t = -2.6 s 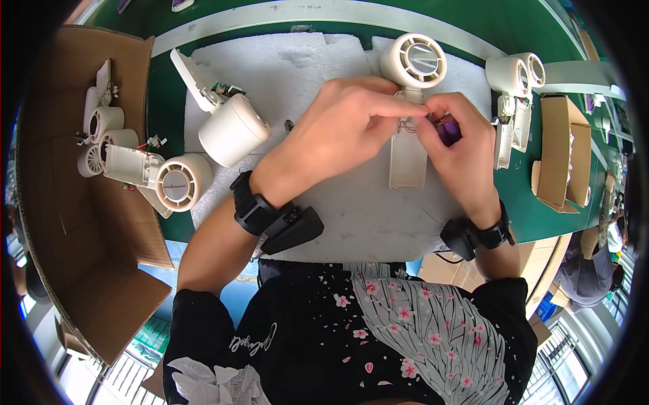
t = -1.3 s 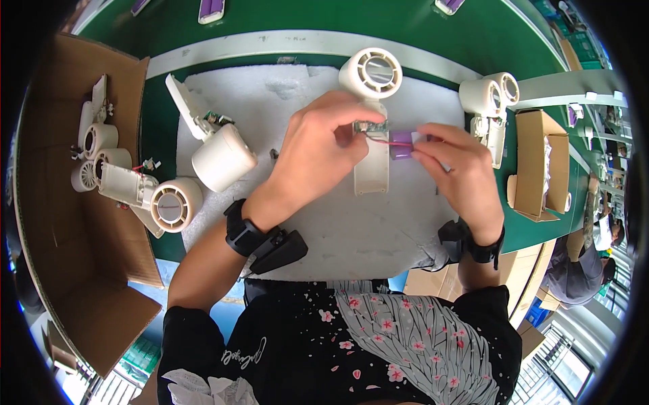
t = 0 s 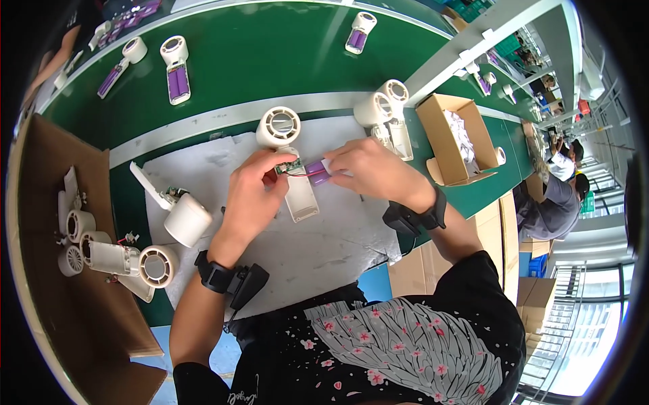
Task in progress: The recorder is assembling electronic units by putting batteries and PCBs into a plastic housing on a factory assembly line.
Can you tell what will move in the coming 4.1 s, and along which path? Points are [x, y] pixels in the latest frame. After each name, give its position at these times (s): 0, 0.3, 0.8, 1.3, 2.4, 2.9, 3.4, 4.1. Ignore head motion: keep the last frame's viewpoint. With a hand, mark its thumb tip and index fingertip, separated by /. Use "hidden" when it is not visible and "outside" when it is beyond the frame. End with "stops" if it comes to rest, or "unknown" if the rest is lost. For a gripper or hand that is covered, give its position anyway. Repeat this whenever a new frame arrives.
purple battery pack: [320, 171] [323, 174] [318, 171] [325, 169] [325, 169] [331, 180] [335, 192] [316, 199]
small white adhesive backing strip: [327, 165] [328, 169] [325, 162] [368, 49] hidden hidden hidden hidden
right hand: [340, 177]/[340, 174] [340, 177]/[342, 175] [336, 178]/[339, 174] [378, 63]/[376, 48] [335, 175]/[310, 158] [331, 192]/[317, 171] [346, 202]/[302, 163] [327, 227]/[297, 172]

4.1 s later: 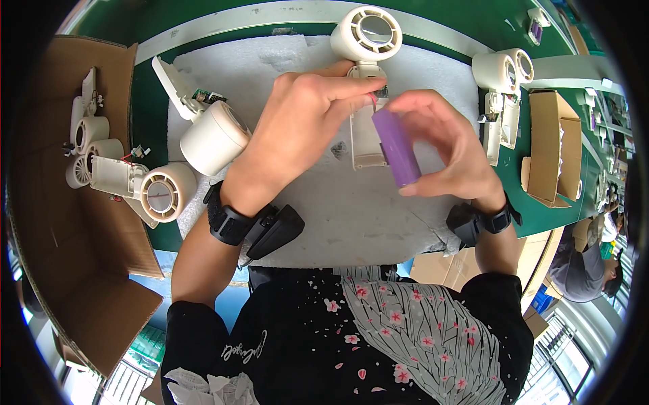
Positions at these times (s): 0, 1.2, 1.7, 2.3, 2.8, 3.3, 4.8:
white handheld fan housing: [368, 81] [375, 80] [376, 72] [389, 70] [540, 29] stops
purple battery pack: [396, 148] [377, 134] [377, 127] [388, 121] [544, 49] stops
white handheld fan housing: [203, 118] [203, 118] [203, 118] [203, 118] [203, 118] [224, 110] [358, 113]
left hand: [363, 100]/[380, 81] [365, 100]/[383, 80] [365, 128]/[381, 79] [381, 125]/[396, 78] [333, 56]/[318, 11] [237, 77]/[217, 58] [91, 153]/[71, 161]
right hand: [402, 192]/[387, 107] [385, 170]/[379, 133] [377, 160]/[377, 90] [385, 161]/[380, 106] [384, 98]/[375, 64] [383, 105]/[378, 82] [383, 106]/[392, 56]

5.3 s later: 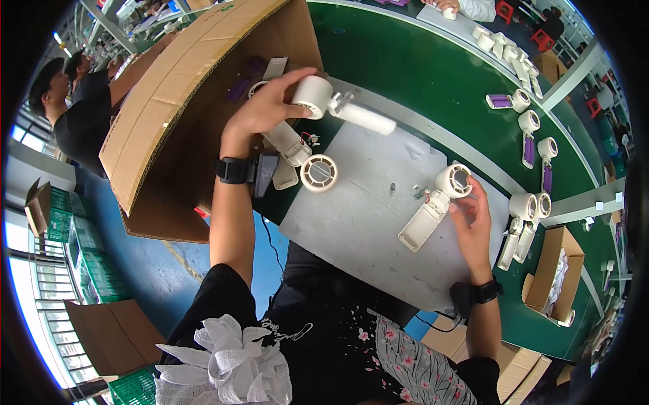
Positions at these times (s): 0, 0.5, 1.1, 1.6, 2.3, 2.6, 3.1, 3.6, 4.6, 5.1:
white handheld fan housing: [438, 204] [442, 204] [437, 204] [442, 200] [461, 196] [460, 196] [459, 198] [460, 196] [457, 199] [455, 200]
purple battery pack: [237, 91] [229, 86] [223, 82] [485, 213] [474, 220] [468, 220] [463, 220] [462, 220] [475, 222] [468, 225]
white handheld fan housing: [338, 104] [351, 128] stops
left hand: [308, 109]/[313, 69] [263, 62]/[262, 46] [219, 83]/[219, 78] [423, 213]/[445, 175] [440, 210]/[451, 189] [440, 212]/[454, 195] [429, 203]/[447, 203] [439, 205]/[451, 204] [449, 209]/[446, 204] [442, 209]/[448, 203]
right hand: [451, 207]/[467, 179] [454, 210]/[471, 182] [453, 209]/[471, 180] [474, 207]/[464, 200] [452, 212]/[467, 208] [450, 215]/[463, 210] [449, 219]/[462, 211] [447, 215]/[460, 208] [459, 214]/[461, 207] [450, 216]/[451, 210]

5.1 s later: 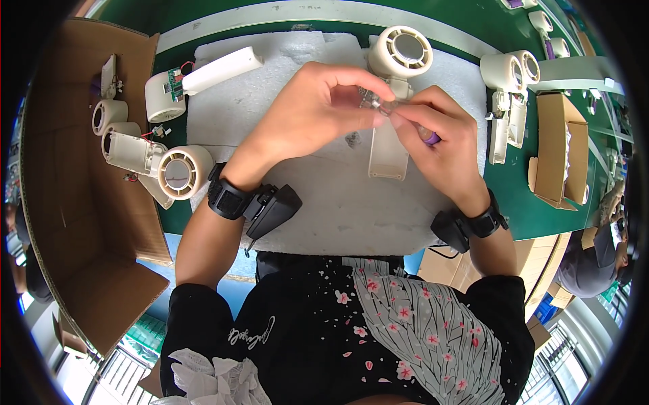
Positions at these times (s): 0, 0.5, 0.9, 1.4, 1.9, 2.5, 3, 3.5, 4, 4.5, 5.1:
purple battery pack: [429, 135] [432, 131] [432, 131] [438, 129] [431, 123] [432, 118] [437, 129] stops
left hand: [379, 115]/[386, 102] [372, 116]/[390, 81] [373, 113]/[382, 86] [375, 113]/[402, 82] [371, 107]/[393, 86] [377, 109]/[393, 92] [376, 111]/[394, 96] [378, 111]/[398, 90] [377, 109]/[396, 89] [375, 105]/[405, 97] [372, 103]/[408, 87]
right hand: [397, 119]/[395, 110] [399, 118]/[400, 111] [400, 118]/[402, 113] [403, 113]/[404, 101] [398, 112]/[405, 86] [400, 109]/[404, 80] [408, 115]/[405, 89] [411, 114]/[409, 94] [411, 108]/[413, 91] [412, 107]/[420, 97] [414, 134]/[420, 110]

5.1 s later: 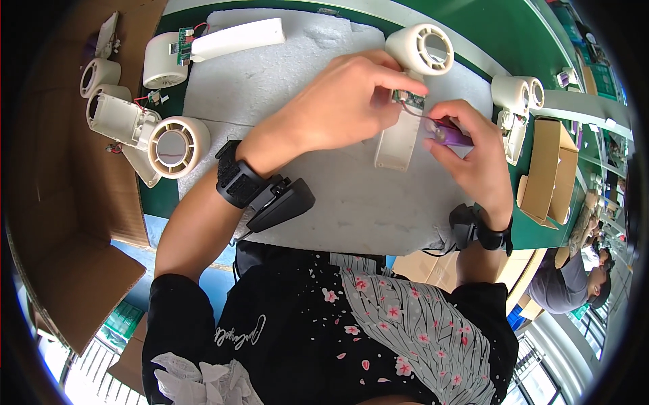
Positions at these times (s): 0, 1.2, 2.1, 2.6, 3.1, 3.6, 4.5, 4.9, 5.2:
white handheld fan housing: [409, 89] [394, 88] [446, 58] [411, 81] [400, 90] [395, 78] [380, 83] [386, 83] [387, 83]
purple battery pack: [449, 134] [432, 129] [444, 114] [432, 129] [433, 130] [434, 123] [440, 137] [423, 151] [395, 139]
small white adhesive backing strip: hidden [439, 129] [456, 108] [444, 124] [479, 95] hidden hidden hidden hidden
left hand: [388, 100]/[426, 91] [385, 102]/[412, 89] [427, 74]/[435, 67] [388, 95]/[418, 84] [381, 103]/[408, 90] [384, 94]/[410, 80] [384, 101]/[407, 80] [388, 99]/[407, 82] [385, 96]/[403, 84]
right hand: [423, 138]/[433, 116] [446, 142]/[448, 131] [462, 124]/[461, 114] [448, 143]/[448, 134] [486, 110]/[481, 98] [422, 126]/[424, 93] [452, 188]/[422, 96] [436, 195]/[419, 110] [401, 178]/[403, 112]

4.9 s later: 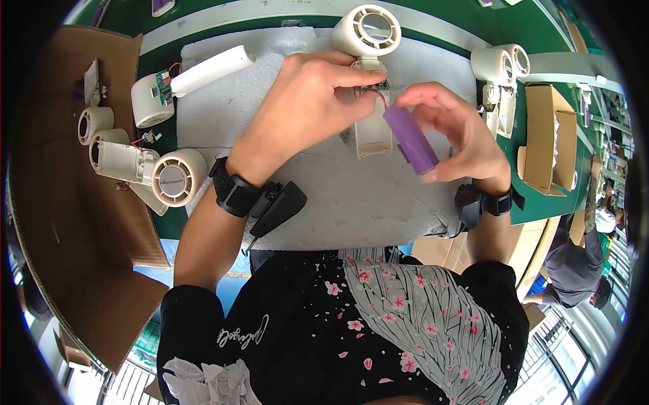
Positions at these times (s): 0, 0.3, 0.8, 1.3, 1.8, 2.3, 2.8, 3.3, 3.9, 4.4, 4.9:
white handheld fan housing: [370, 74] [372, 74] [372, 75] [379, 77] [385, 78] [407, 55] outside stops
purple battery pack: [411, 140] [383, 131] [377, 128] [381, 130] [386, 123] [407, 91] outside stops
white handheld fan housing: [178, 86] [178, 86] [178, 86] [178, 86] [178, 86] [178, 86] [191, 77] [354, 46] [339, 98] [341, 98] [336, 96]
purple battery pack: [79, 92] [79, 92] [79, 92] [79, 92] [79, 92] [79, 92] [79, 92] [79, 92] [79, 92] [87, 87] [92, 83]
left hand: [364, 97]/[379, 76] [359, 94]/[376, 79] [358, 91]/[378, 79] [367, 116]/[380, 83] [370, 122]/[383, 82] [383, 99]/[389, 57] [387, 110]/[386, 106] [388, 154]/[410, 160] [59, 142]/[61, 131] [98, 68]/[98, 65] [97, 86]/[93, 92]
right hand: [425, 184]/[397, 102] [391, 170]/[380, 107] [387, 161]/[379, 118] [386, 161]/[379, 120] [386, 155]/[376, 95] [393, 133]/[391, 75] [276, 58]/[264, 33] [433, 82]/[431, 67] [372, 168]/[373, 154] [369, 171]/[370, 156] [364, 171]/[365, 153]

